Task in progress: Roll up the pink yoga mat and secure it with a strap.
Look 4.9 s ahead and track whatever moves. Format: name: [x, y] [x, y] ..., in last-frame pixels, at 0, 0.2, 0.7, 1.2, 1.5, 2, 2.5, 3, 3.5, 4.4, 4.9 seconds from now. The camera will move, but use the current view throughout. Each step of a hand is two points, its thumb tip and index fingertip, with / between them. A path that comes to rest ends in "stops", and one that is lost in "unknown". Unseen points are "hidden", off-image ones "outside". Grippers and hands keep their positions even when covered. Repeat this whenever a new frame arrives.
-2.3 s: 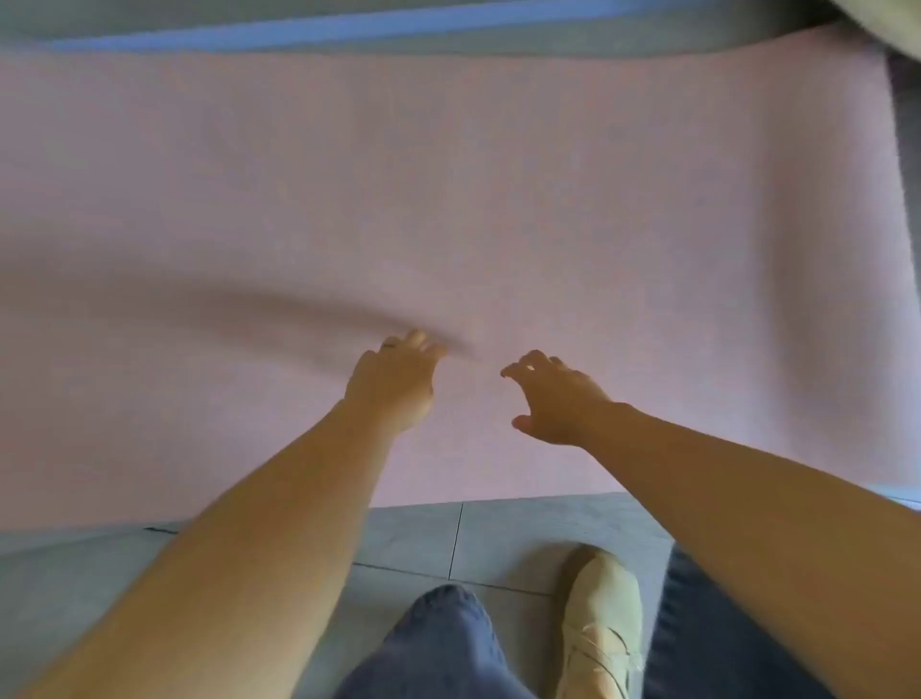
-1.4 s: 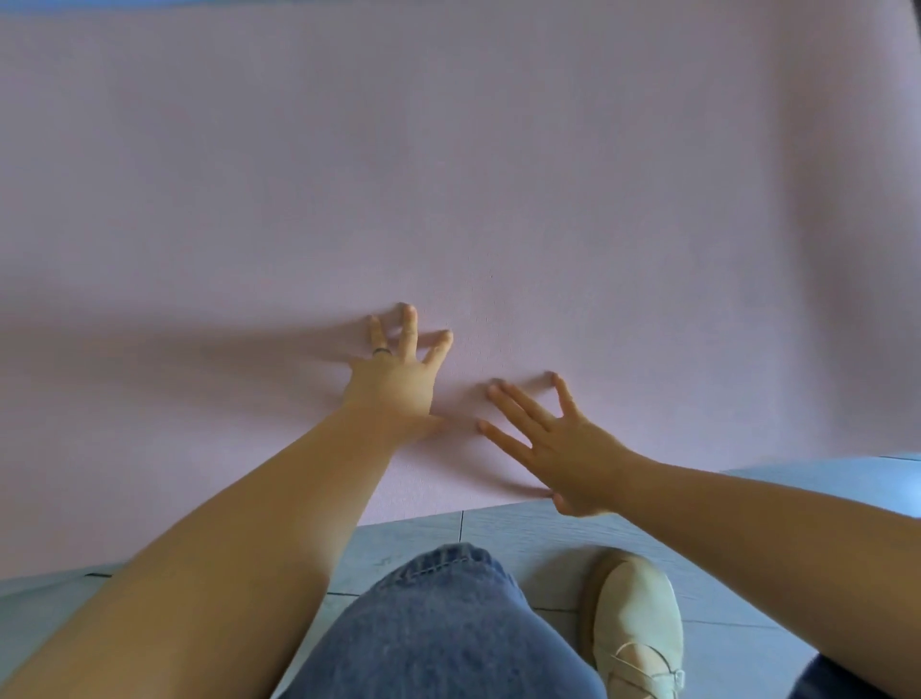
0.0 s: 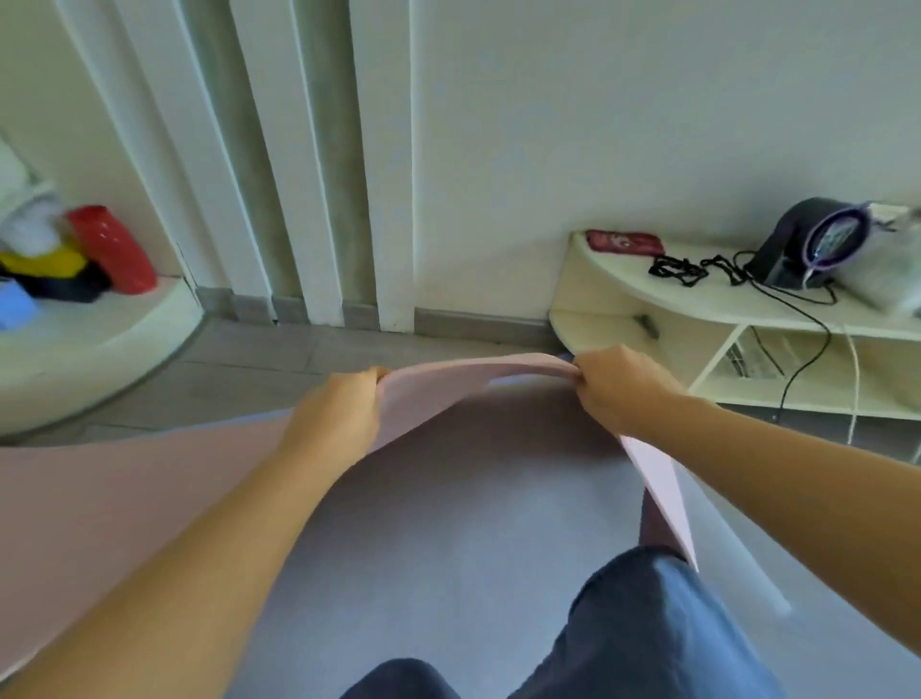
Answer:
pink yoga mat: [424, 396] [404, 329] [304, 218] [301, 215] [284, 135] [277, 20] outside outside outside outside outside
left hand: [366, 390]/[386, 372] [326, 316]/[357, 302] [457, 204]/[411, 222] [261, 6]/[304, 24] outside outside outside outside outside outside outside
right hand: [584, 374]/[581, 382] [557, 287]/[539, 296] [415, 101]/[404, 116] outside [295, 17]/outside outside outside outside outside outside outside

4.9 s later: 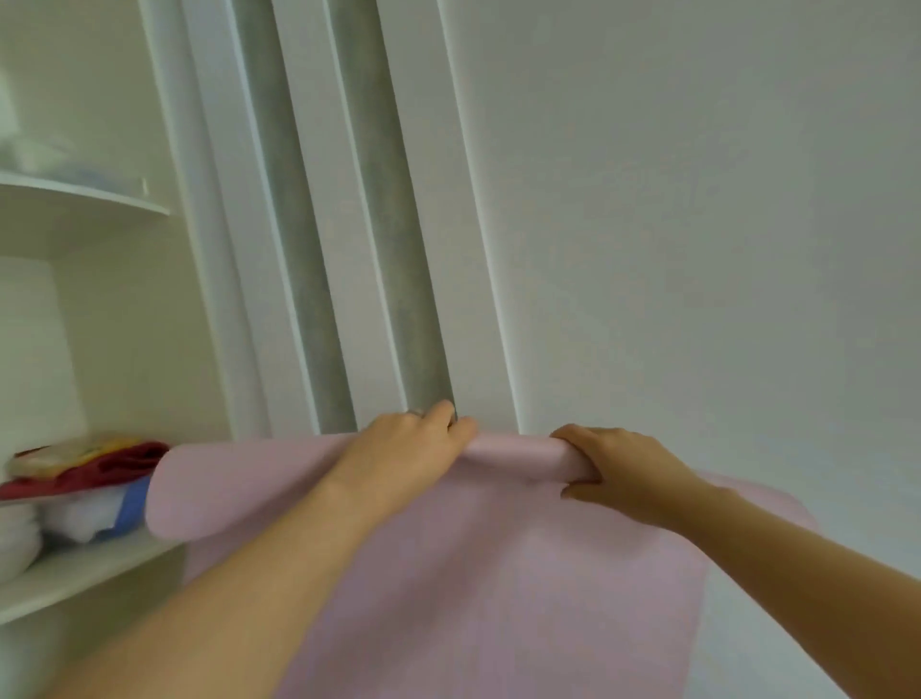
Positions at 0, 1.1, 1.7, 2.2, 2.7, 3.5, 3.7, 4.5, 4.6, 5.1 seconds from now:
pink yoga mat: [489, 562] [408, 500] [375, 493] [369, 502] [383, 505] [360, 474] [363, 469] [338, 411] [333, 403] [359, 425]
left hand: [387, 469]/[437, 448] [336, 386]/[369, 380] [301, 359]/[350, 350] [336, 387]/[355, 357] [340, 391]/[368, 369] [351, 362]/[346, 296] [326, 347]/[346, 317] [266, 249]/[305, 266] [287, 231]/[321, 249] [330, 319]/[352, 281]
right hand: [552, 480]/[538, 436] [472, 380]/[424, 356] [457, 363]/[403, 343] [421, 366]/[394, 326] [470, 353]/[402, 343] [420, 349]/[400, 285] [440, 348]/[398, 290] [474, 257]/[401, 217] [450, 277]/[408, 229] [428, 305]/[437, 299]

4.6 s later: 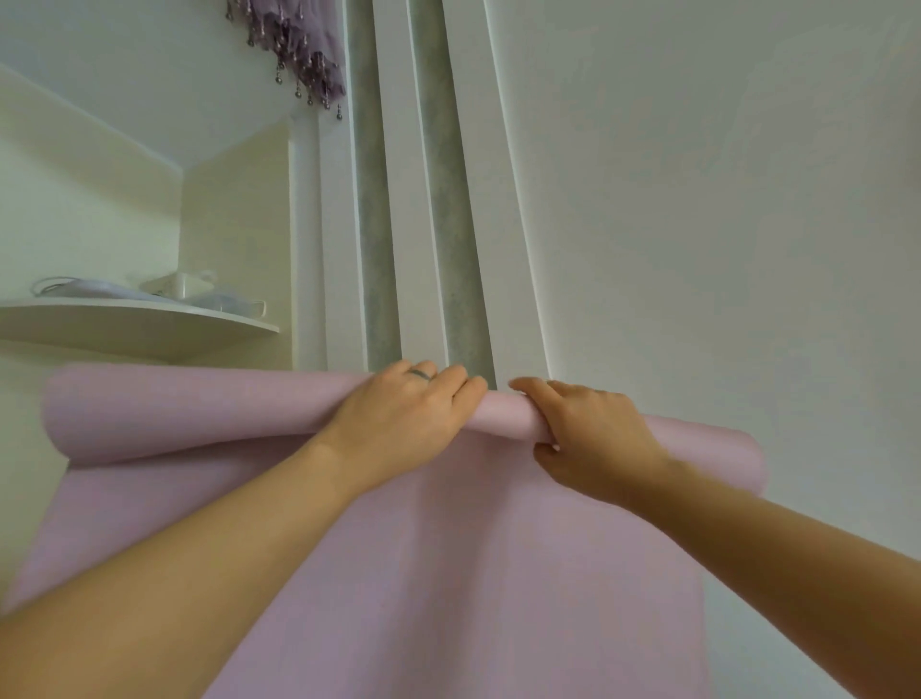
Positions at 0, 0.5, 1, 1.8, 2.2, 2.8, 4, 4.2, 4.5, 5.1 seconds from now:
pink yoga mat: [446, 533] [466, 556] [468, 572] [459, 640] [449, 626] [478, 675] [460, 660] [449, 658] [436, 667] [431, 681]
left hand: [430, 393]/[446, 402] [449, 459]/[463, 426] [430, 465]/[457, 443] [430, 513]/[440, 485] [450, 528]/[435, 564] [412, 560]/[465, 540] [398, 540]/[437, 522] [427, 555]/[441, 527] [407, 546]/[431, 534] [433, 603]/[435, 568]
right hand: [544, 429]/[510, 386] [530, 454]/[533, 446] [529, 485]/[519, 474] [502, 595]/[496, 537] [517, 539]/[510, 518] [525, 579]/[504, 560] [515, 542]/[505, 513] [533, 577]/[511, 544] [509, 570]/[494, 539] [519, 589]/[505, 573]

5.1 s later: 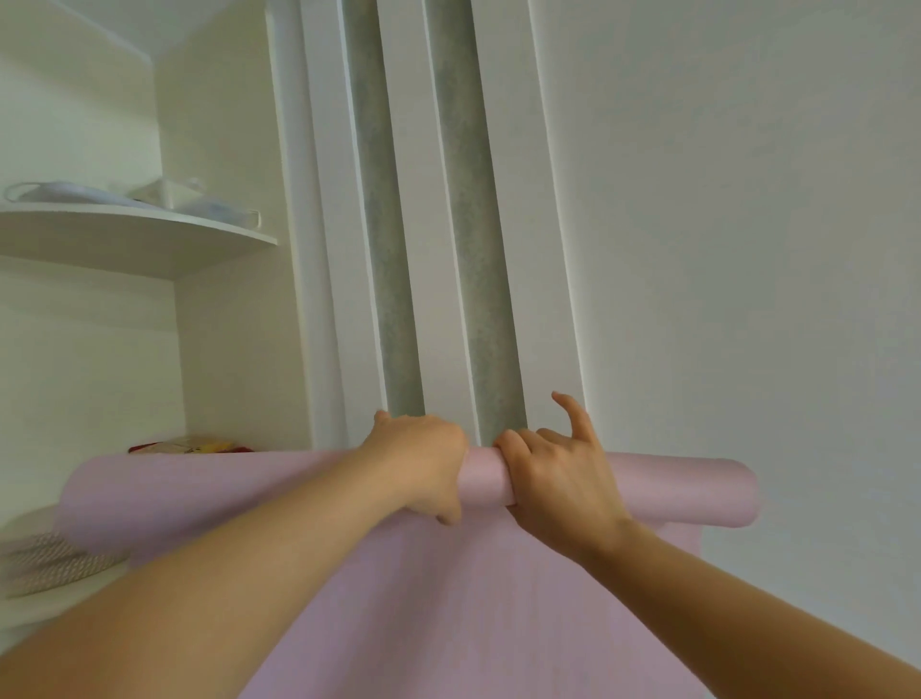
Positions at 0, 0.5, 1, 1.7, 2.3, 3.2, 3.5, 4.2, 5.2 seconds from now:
pink yoga mat: [446, 569] [465, 576] [477, 612] outside outside outside outside outside outside
left hand: [446, 500]/[448, 468] [417, 459]/[445, 461] [477, 524]/[464, 478] [464, 603]/[467, 578] [523, 675]/[526, 646] outside/[535, 669] [523, 690]/[495, 644] outside/[517, 677] [372, 637]/[373, 624]
right hand: [535, 488]/[520, 472] [515, 516]/[511, 486] [530, 509]/[530, 494] outside/[484, 599] outside/[512, 653] outside outside/[484, 653] outside outside/[559, 678]

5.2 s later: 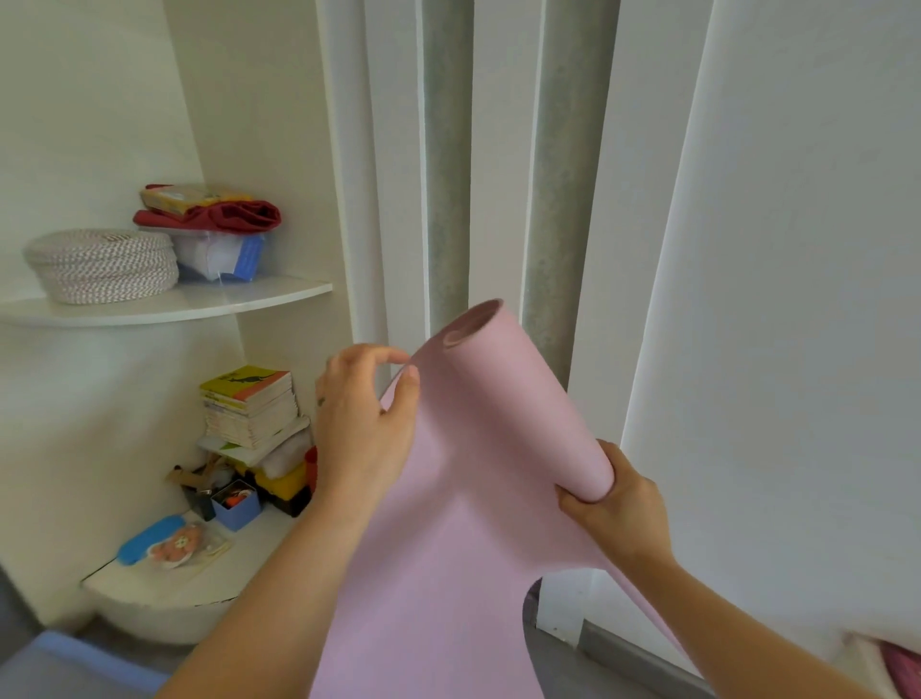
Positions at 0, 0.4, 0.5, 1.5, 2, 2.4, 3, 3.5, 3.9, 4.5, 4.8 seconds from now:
pink yoga mat: [468, 490] [469, 490] [469, 489] [525, 617] [550, 602] [559, 590] [545, 608] [527, 606] [562, 662] [590, 698] [599, 697]
left hand: [406, 368]/[407, 357] [469, 323]/[439, 361] [478, 332]/[459, 388] [568, 495]/[548, 521] [572, 483]/[567, 504] [577, 490]/[593, 482] [586, 470]/[586, 454] [579, 533]/[554, 473] [596, 563]/[640, 508] [613, 590]/[662, 559] [663, 578]/[625, 592]
right hand: [559, 487]/[578, 438] [560, 493]/[585, 444] [561, 494]/[586, 444] [612, 488]/[571, 510] [607, 460]/[575, 471] [595, 475]/[563, 475] [593, 486]/[609, 506] [630, 485]/[627, 506] [679, 531]/[684, 549] [716, 590]/[713, 608] [694, 580]/[694, 604]

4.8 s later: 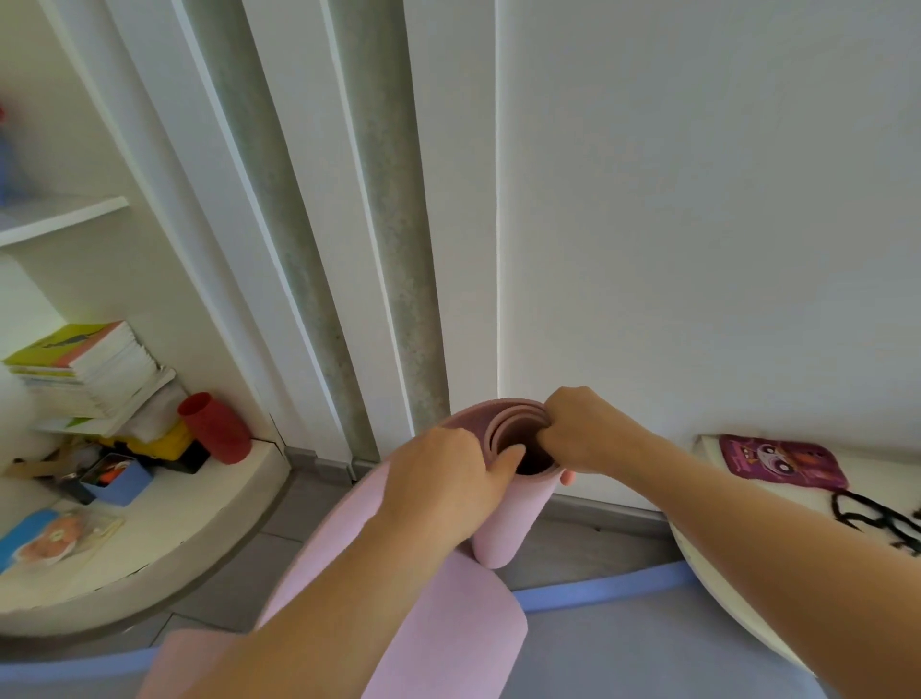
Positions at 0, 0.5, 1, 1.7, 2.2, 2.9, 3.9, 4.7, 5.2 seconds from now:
pink yoga mat: [468, 562] [453, 563] [454, 580] [433, 549] [488, 583] [540, 483] [545, 467] stops
left hand: [516, 441]/[487, 462] [480, 437]/[497, 405] [482, 441]/[472, 421] [434, 433]/[479, 406] [530, 452]/[529, 453] [557, 360]/[557, 378] [553, 356]/[558, 369] [539, 375]/[541, 367] [552, 373]/[548, 370]
right hand: [552, 433]/[551, 455] [484, 454]/[469, 428] [486, 428]/[495, 442] [526, 399]/[534, 415] [581, 468]/[583, 479] [576, 377]/[578, 373] [578, 361]/[571, 363] [553, 366]/[541, 339] [556, 375]/[549, 367]

